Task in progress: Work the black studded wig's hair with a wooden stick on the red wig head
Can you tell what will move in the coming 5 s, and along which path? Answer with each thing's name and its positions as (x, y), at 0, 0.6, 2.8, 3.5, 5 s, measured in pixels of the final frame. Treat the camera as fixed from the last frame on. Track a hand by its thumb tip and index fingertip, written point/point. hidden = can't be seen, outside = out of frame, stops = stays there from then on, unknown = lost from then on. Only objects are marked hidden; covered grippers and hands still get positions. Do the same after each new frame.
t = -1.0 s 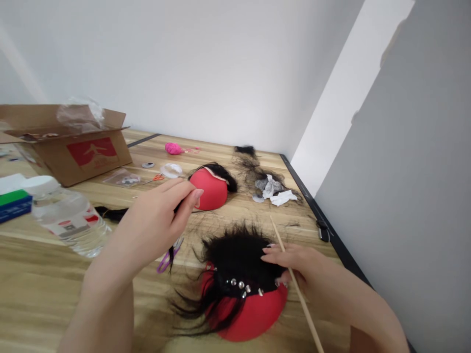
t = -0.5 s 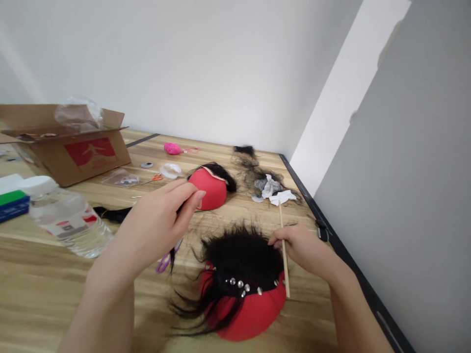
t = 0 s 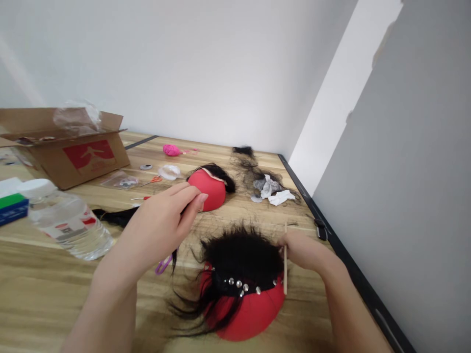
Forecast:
wooden stick: (270, 264) (248, 289) (305, 265) (274, 269) (291, 254)
left hand: (201, 199)/(193, 214) (202, 198)/(192, 214) (262, 236)/(257, 251) (261, 234)/(255, 248) (262, 232)/(255, 245)

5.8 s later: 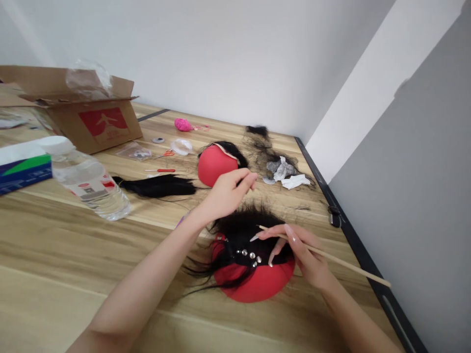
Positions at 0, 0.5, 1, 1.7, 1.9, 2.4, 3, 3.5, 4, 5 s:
wooden stick: (325, 255) (340, 240) (351, 265) (339, 257) (338, 262) (335, 264) (325, 240) (328, 247) (334, 253) (340, 265)
left hand: (258, 176)/(251, 192) (295, 231)/(278, 247) (286, 214)/(276, 228) (285, 209)/(276, 225) stops
right hand: (285, 232)/(264, 235) (300, 205)/(293, 208) (278, 243)/(278, 264) (267, 241)/(267, 258) (265, 242)/(267, 262) (263, 250)/(272, 276) (268, 266)/(288, 316) (271, 237)/(273, 251) (269, 241)/(272, 258) (264, 248)/(274, 265)

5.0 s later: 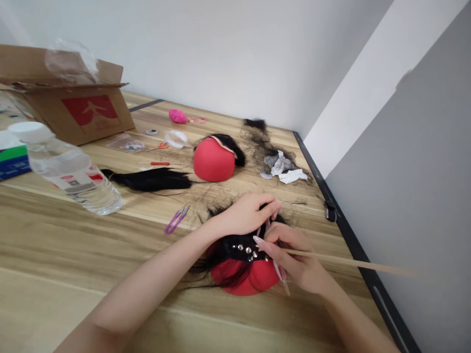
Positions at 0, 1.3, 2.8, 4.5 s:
wooden stick: (337, 260) (331, 246) (323, 237) (315, 227)
right hand: (260, 243)/(270, 260) (266, 234)/(263, 253) (267, 239)/(264, 254) (276, 227)/(266, 248)

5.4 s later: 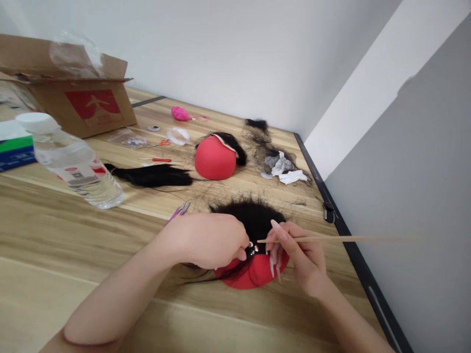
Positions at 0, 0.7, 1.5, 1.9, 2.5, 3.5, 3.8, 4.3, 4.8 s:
wooden stick: (333, 238) (353, 258) (319, 221) (311, 218) (313, 219) (307, 218) stops
red wig head with black studded wig: (250, 246) (254, 248) (272, 253) stops
left hand: (237, 250)/(226, 263) (244, 238)/(232, 250) (262, 244)/(254, 255) (267, 249)/(250, 253) (262, 244)/(249, 248) (261, 249)/(246, 256) (260, 257)/(245, 266) (270, 272)/(242, 285) (268, 241)/(232, 263)
right hand: (275, 230)/(269, 250) (274, 237)/(269, 258) (279, 220)/(272, 237) (285, 214)/(272, 234) (289, 213)/(273, 233) (289, 210)/(275, 231) (287, 209)/(274, 231) (286, 209)/(274, 231) (280, 213)/(275, 233)

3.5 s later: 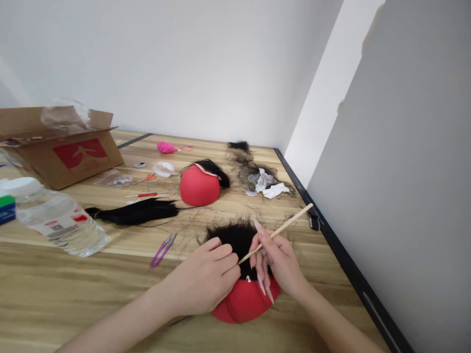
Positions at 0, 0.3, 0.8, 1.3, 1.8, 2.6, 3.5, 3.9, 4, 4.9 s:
wooden stick: (276, 233) (275, 232) (275, 233) (277, 234) (276, 232) (273, 231) (273, 229) (268, 229) (267, 230) (264, 229)
left hand: (239, 273)/(228, 283) (237, 281)/(225, 294) (239, 296)/(216, 315) (227, 265)/(206, 293) (240, 282)/(209, 302) (240, 283)/(211, 305) (239, 281)/(212, 302) stops
right hand: (257, 230)/(252, 252) (256, 229)/(252, 251) (254, 229)/(251, 252) (251, 233)/(253, 253) (251, 232)/(252, 251) (253, 231)/(252, 249) (246, 234)/(258, 254) (245, 231)/(257, 253) (248, 232)/(255, 251) (250, 229)/(259, 251)

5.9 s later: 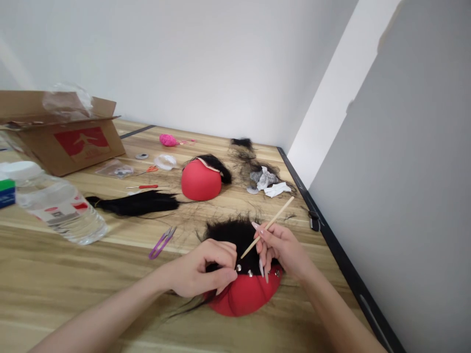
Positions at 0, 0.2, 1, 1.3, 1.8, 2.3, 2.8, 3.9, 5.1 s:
wooden stick: (267, 227) (267, 226) (268, 228) (267, 230) (268, 233) (269, 234) (268, 232) (273, 236) (266, 233)
left hand: (244, 275)/(214, 297) (245, 275)/(216, 296) (243, 271)/(216, 293) (240, 268)/(213, 289) (233, 258)/(209, 282) (234, 261)/(210, 283) (245, 280)/(215, 304) (244, 279)/(214, 303) (241, 269)/(214, 293)
right hand: (256, 228)/(256, 240) (254, 227)/(257, 242) (255, 230)/(257, 239) (255, 232)/(256, 242) (259, 225)/(257, 240) (261, 232)/(263, 241) (262, 232)/(266, 239) (268, 237)/(270, 244) (257, 224)/(263, 242)

